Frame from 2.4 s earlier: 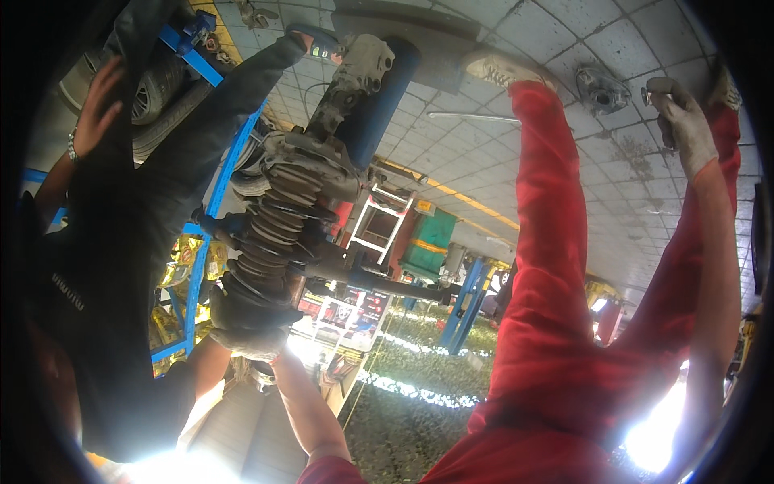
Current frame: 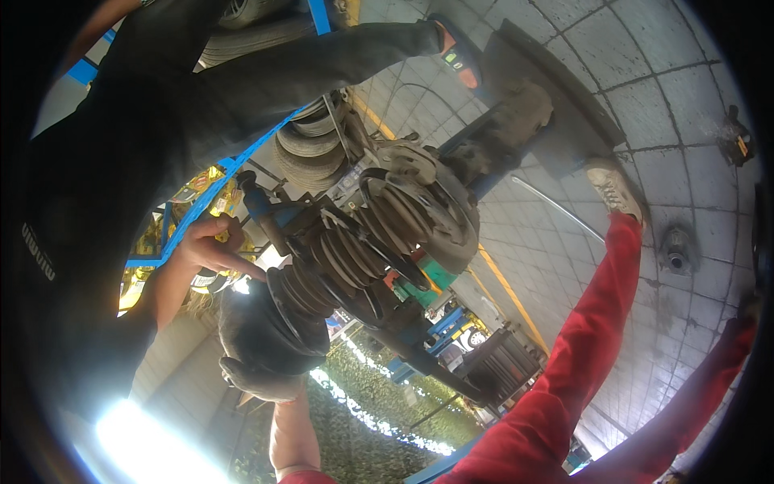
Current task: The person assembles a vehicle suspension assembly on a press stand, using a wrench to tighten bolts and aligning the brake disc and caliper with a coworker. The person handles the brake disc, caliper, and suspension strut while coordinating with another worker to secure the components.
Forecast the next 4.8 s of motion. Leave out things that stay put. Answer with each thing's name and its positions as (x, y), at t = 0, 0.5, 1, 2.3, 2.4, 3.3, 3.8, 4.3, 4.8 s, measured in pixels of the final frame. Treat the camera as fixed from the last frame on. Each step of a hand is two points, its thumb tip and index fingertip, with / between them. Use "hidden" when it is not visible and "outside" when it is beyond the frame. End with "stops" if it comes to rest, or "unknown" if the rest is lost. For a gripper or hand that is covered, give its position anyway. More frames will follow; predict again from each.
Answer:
coil spring strut assembly: (339, 269) (342, 265) (336, 261) (318, 280) stops
dirty white work glove: hidden hidden hidden hidden hidden hidden outside outside (548, 439)
left hand: (221, 357)/(225, 325) (251, 367)/(240, 354) (240, 346)/(242, 301) (547, 404)/(554, 391) (561, 408)/(569, 398) (466, 454)/(485, 427) outside outside (547, 440)/(549, 434)

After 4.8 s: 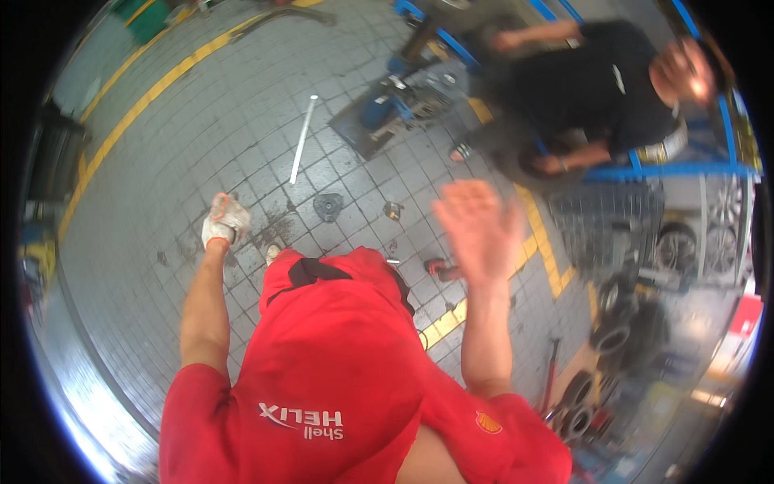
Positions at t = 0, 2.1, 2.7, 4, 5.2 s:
dirty white work glove: (232, 215) (193, 341) (113, 320) (42, 280) hidden
left hand: (238, 213)/(232, 212) (167, 332)/(176, 342) (93, 322)/(109, 317) (35, 284)/(43, 281) unknown

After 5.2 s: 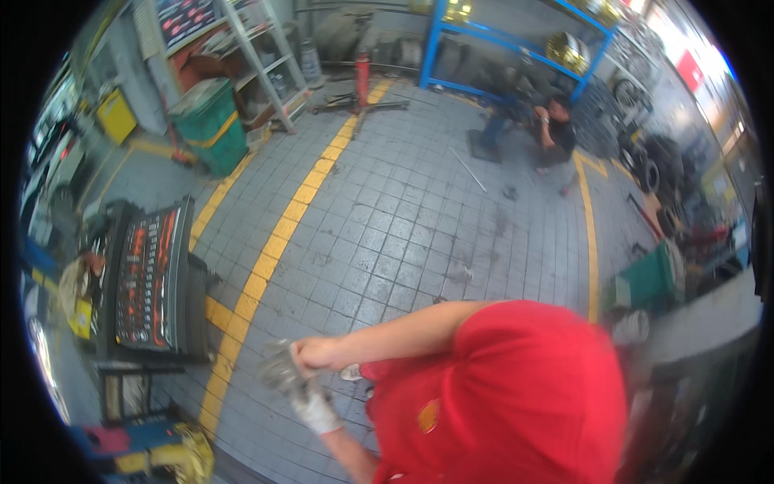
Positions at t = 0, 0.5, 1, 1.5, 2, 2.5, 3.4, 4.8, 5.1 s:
dirty white work glove: (283, 367) (421, 253) (522, 167) (523, 130) (534, 74) (534, 103) (534, 100) (526, 106) (503, 119)
left hand: (313, 378)/(298, 370) (439, 273)/(436, 273) (526, 188)/(523, 187) (492, 113)/(491, 117) (492, 107)/(489, 111) (487, 74)/(482, 78) (528, 97)/(530, 98) stops
right hand: (288, 363)/(275, 363) (427, 233)/(405, 238) (523, 156)/(508, 151) (523, 117)/(514, 124) (530, 68)/(529, 68) (531, 96)/(534, 101) (526, 93)/(534, 101) (522, 101)/(523, 106) (501, 114)/(498, 122)

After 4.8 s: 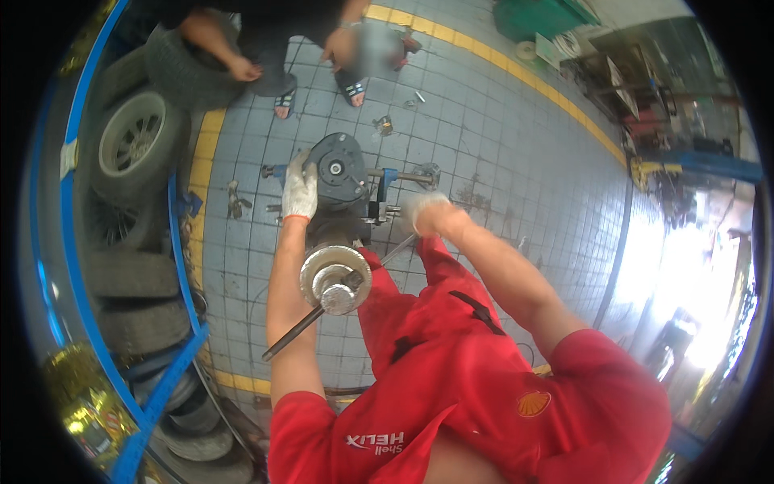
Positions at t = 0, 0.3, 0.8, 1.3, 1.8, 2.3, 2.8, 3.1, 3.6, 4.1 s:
dirty white work glove: (423, 212) (482, 279) (518, 287) (561, 286) (565, 328) (549, 310) (555, 298) (549, 296) (574, 279) (578, 277)
left hand: (311, 165)/(305, 151) (310, 168)/(300, 152) (306, 279)/(293, 281) (387, 232)/(359, 217) (404, 261)/(404, 274) (443, 296)/(444, 307) (437, 326)/(429, 329) (370, 276)/(367, 280) (312, 256)/(294, 260) (291, 257)/(297, 244)
right hand: (413, 224)/(416, 217) (463, 280)/(467, 278) (516, 272)/(503, 271) (567, 272)/(552, 267) (559, 329)/(557, 327) (546, 302)/(542, 300) (553, 291)/(548, 292) (540, 285)/(535, 285) (566, 270)/(562, 272) (569, 270)/(565, 272)

